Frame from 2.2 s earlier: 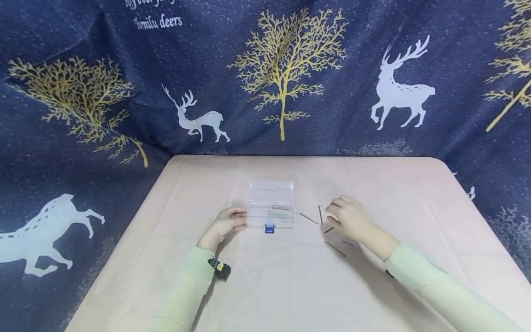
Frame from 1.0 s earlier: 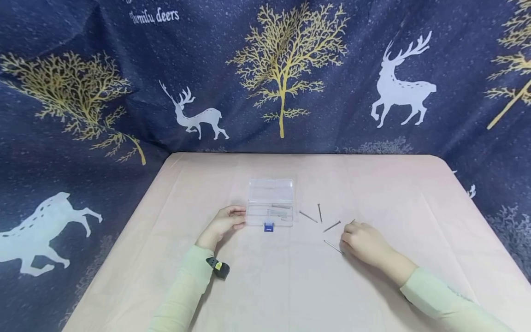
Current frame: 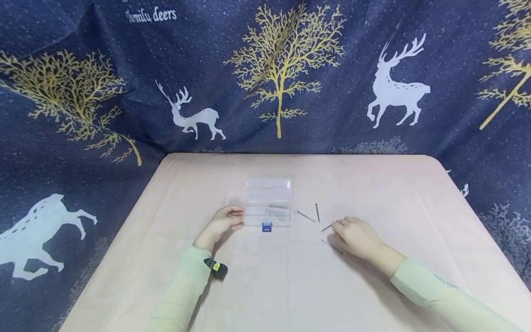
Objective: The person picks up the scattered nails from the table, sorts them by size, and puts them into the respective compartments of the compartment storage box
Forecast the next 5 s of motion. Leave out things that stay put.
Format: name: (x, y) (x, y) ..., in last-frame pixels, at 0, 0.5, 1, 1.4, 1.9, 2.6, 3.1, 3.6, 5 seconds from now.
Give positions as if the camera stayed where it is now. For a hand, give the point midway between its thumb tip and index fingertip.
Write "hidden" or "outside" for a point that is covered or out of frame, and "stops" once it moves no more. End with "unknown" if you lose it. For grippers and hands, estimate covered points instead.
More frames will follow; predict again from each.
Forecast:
long metal nail: (332, 246) (332, 246) (332, 246) (332, 246) (332, 246) (332, 246) (330, 245) (329, 243) (325, 237)
right hand: (336, 234) (318, 224) (296, 212) (284, 213) (277, 214) (299, 217) (318, 234) (331, 245) (328, 238)

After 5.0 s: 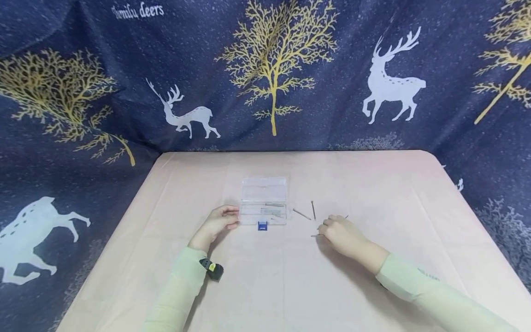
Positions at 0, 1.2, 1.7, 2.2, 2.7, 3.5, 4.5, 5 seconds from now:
long metal nail: (320, 235) (285, 205) (273, 202) (271, 205) stops
right hand: (323, 236) (295, 206) (278, 203) (275, 203) (285, 206) (312, 217) (326, 224) (323, 219)

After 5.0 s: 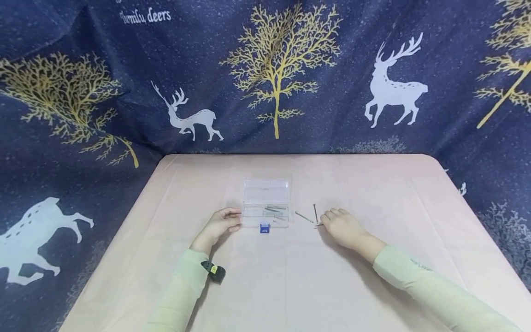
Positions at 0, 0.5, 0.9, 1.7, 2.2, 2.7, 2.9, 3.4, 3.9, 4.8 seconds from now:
long metal nail: (321, 225) (314, 230) (304, 222) (281, 206) (271, 203) (272, 208) (273, 208) (273, 209) hidden hidden
right hand: (325, 222) (318, 228) (308, 221) (285, 207) (273, 203) (272, 207) (273, 208) (279, 204) (300, 198) (317, 215)

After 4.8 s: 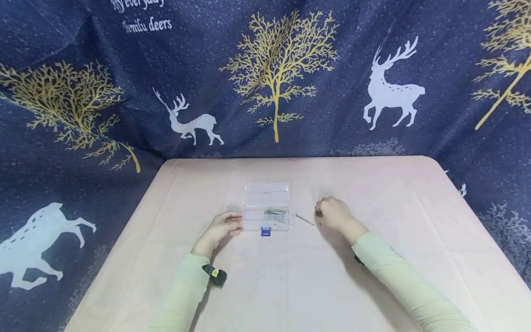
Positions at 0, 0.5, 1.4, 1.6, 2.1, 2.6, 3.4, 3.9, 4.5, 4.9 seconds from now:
long metal nail: (318, 215) (317, 211) (316, 211) (317, 212) (317, 211) (306, 210) (286, 209) (277, 206) (273, 209) (273, 211)
right hand: (317, 217) (321, 217) (319, 217) (318, 217) (319, 214) (309, 213) (290, 210) (280, 208) (274, 210) (280, 207)

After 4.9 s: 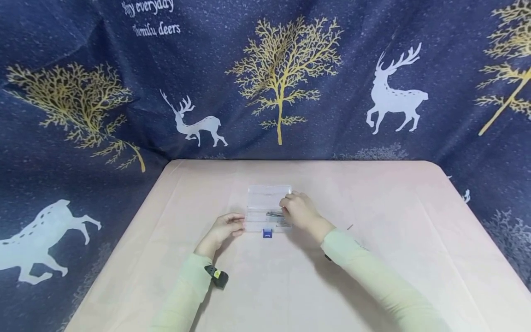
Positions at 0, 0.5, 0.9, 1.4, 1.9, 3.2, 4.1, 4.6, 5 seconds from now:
long metal nail: (307, 222) (307, 222) (307, 222) (306, 220) (307, 217) (307, 214) (283, 213) (275, 214) (275, 214)
right hand: (283, 209) (296, 208) (303, 216) (308, 222) (311, 218) (311, 216) (289, 214) (279, 214) (278, 215)

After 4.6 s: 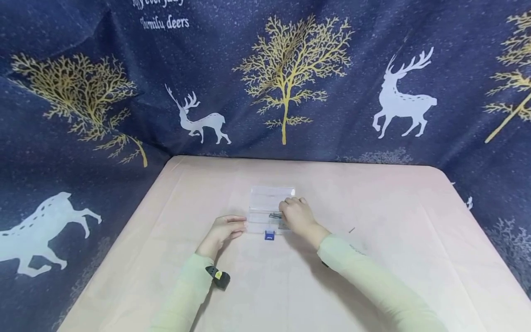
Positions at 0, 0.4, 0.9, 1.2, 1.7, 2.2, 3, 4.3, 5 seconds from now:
short thin nail: (352, 230) (352, 230) (352, 230) (352, 230) hidden hidden (351, 230) (347, 223) (331, 226)
right hand: (282, 215) (281, 215) (295, 215) (306, 218) (329, 223) (345, 231) (353, 232) (350, 225) (334, 226)

